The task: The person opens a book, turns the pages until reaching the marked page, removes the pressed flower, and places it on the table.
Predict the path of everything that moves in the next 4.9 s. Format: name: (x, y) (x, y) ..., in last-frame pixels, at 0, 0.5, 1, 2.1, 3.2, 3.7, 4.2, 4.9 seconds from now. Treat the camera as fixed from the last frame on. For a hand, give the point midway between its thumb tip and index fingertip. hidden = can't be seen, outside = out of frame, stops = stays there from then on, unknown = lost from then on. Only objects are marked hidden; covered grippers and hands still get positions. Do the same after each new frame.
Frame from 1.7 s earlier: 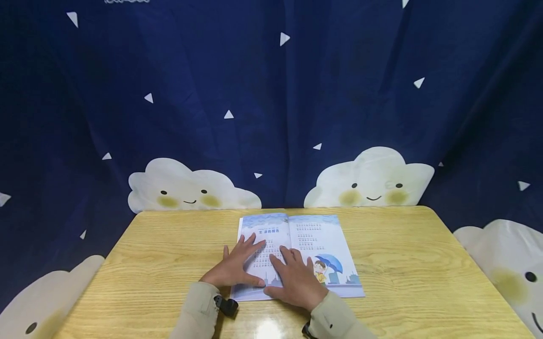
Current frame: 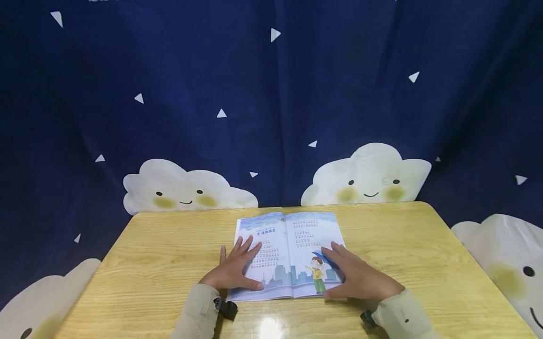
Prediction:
right hand: (323, 269) (334, 271) (334, 271) (330, 243) (304, 253) (290, 259) (282, 261) (276, 267)

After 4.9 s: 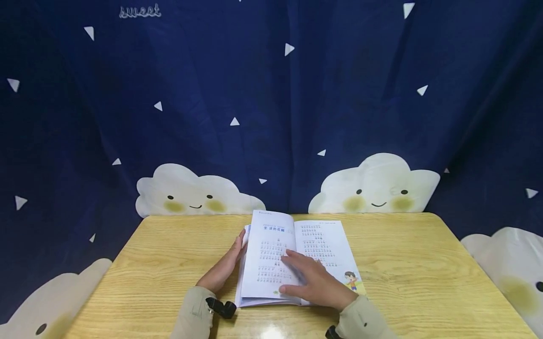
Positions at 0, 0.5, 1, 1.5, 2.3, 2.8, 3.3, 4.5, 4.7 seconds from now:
left hand: (245, 233) (252, 234) (265, 250) (274, 266) unknown
right hand: (284, 272) (280, 278) (276, 282) (276, 283) (291, 271) (332, 275) (344, 279) (347, 258) (347, 258)

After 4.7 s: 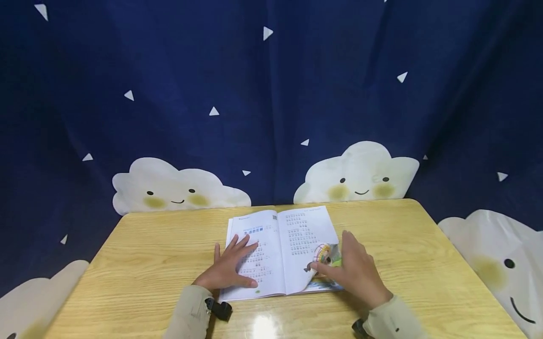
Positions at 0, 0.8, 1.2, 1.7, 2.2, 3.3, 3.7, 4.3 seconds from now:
left hand: (260, 262) (260, 262) (260, 262) (255, 251) (230, 228) (238, 238) (247, 246) (259, 266)
right hand: (330, 248) (304, 258) (300, 255) (286, 255) (277, 259) (261, 268) (258, 275) (258, 275)

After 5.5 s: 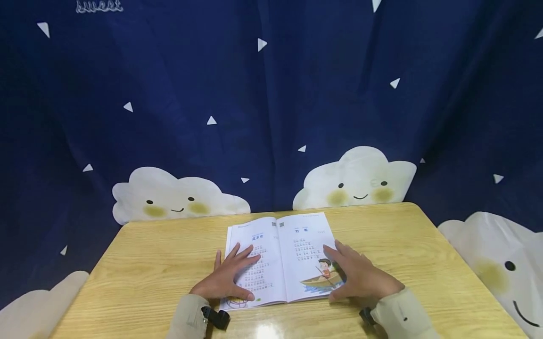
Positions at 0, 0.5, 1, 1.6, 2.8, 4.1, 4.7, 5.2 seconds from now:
right hand: (326, 271) (327, 272) (323, 254) (321, 257) (290, 264) (265, 273) (257, 281) (256, 286)

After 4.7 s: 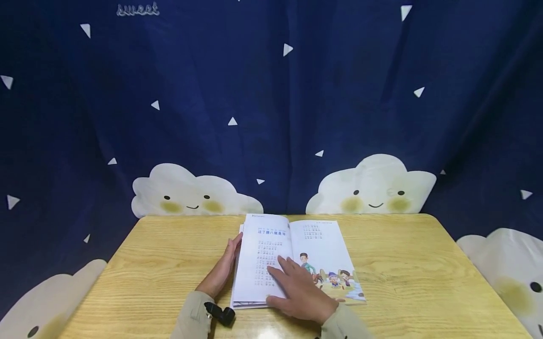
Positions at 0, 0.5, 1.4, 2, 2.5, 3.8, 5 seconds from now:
right hand: (270, 282) (267, 287) (272, 282) (306, 271) (334, 275) (347, 282) (350, 281)

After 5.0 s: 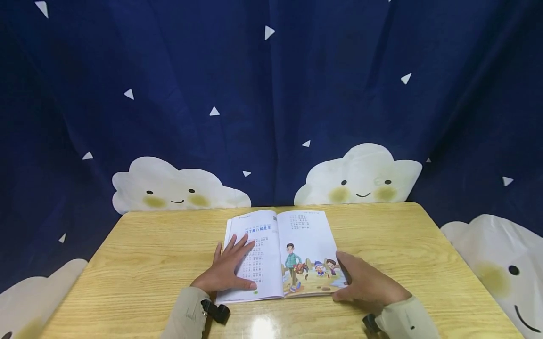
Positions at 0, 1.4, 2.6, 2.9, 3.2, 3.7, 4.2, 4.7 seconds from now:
right hand: (337, 272) (332, 251) (314, 254) (305, 255) (294, 254) (281, 256) (275, 258) (271, 261)

